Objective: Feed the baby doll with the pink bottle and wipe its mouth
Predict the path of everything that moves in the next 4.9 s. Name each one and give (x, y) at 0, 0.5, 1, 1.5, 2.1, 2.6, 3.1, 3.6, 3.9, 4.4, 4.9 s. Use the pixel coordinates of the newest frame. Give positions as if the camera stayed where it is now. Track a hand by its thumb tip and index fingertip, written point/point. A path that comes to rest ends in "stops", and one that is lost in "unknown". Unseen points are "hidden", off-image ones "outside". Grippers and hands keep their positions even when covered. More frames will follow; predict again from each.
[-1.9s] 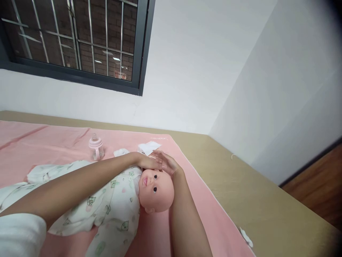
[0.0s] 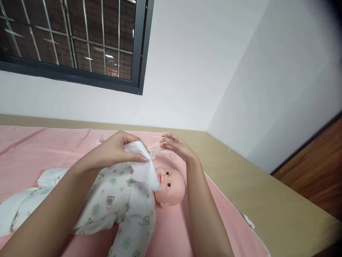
white wipe: (144, 164) (152, 180) (152, 181) (150, 179) (154, 174) (154, 180) (155, 178) (155, 176) (155, 173) (152, 185) (152, 183)
left hand: (149, 159)/(145, 158) (158, 180)/(148, 177) (154, 178)/(147, 177) (153, 173)/(146, 171) (155, 169)/(148, 170) (157, 175)/(153, 178) (156, 173)/(151, 175) (158, 170)/(155, 171) (160, 169)/(156, 169) (154, 182)/(152, 181) (157, 179)/(151, 178)
right hand: (166, 139)/(162, 137) (163, 153)/(161, 151) (162, 153)/(161, 152) (162, 153)/(161, 152) (162, 153)/(161, 152) (162, 153)/(161, 151) (162, 153)/(160, 152) (161, 153)/(160, 152) (161, 153)/(160, 151) (163, 150)/(160, 151) (163, 150)/(160, 151)

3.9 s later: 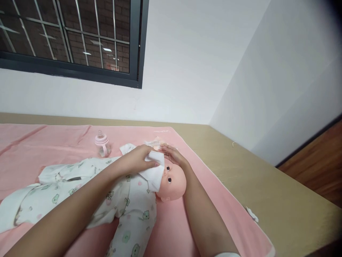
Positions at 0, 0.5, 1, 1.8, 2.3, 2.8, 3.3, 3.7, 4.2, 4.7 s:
white wipe: (154, 168) (151, 180) (151, 178) (152, 169) (154, 166) (155, 176) (155, 170) (153, 165) (147, 152) (145, 156)
left hand: (159, 164)/(156, 164) (154, 177)/(151, 176) (157, 174)/(151, 173) (156, 166)/(157, 167) (157, 161)/(156, 163) (158, 172)/(158, 176) (157, 166)/(154, 171) (155, 159)/(155, 162) (147, 144)/(151, 144) (142, 146)/(147, 146)
right hand: (162, 148)/(161, 146) (164, 145)/(161, 146) (164, 145)/(161, 146) (164, 146)/(161, 146) (163, 146)/(161, 146) (163, 146)/(161, 146) (163, 147)/(161, 146) (163, 147)/(161, 146) (159, 141)/(152, 134) (149, 148)/(143, 144)

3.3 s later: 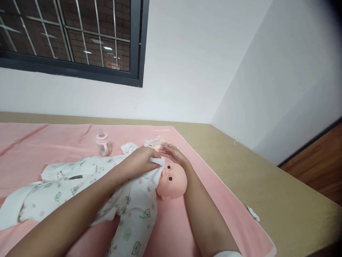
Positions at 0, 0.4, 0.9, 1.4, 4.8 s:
white wipe: (156, 169) (154, 164) (148, 150) (146, 155) (158, 141)
left hand: (158, 165)/(155, 170) (156, 158)/(156, 161) (148, 143)/(152, 143) (143, 145)/(148, 145) (87, 117)/(84, 120)
right hand: (163, 146)/(162, 145) (163, 146)/(162, 145) (159, 140)/(153, 133) (150, 147)/(143, 143) (171, 141)/(166, 137)

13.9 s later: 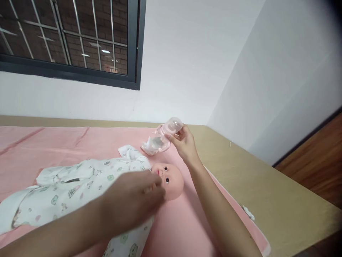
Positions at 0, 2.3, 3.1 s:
pink baby bottle: (161, 139) hidden (97, 147)
clear bottle cap: (175, 125) (178, 152) (180, 152)
right hand: (165, 133)/(172, 125) (177, 154)/(184, 147) (166, 155)/(162, 154)

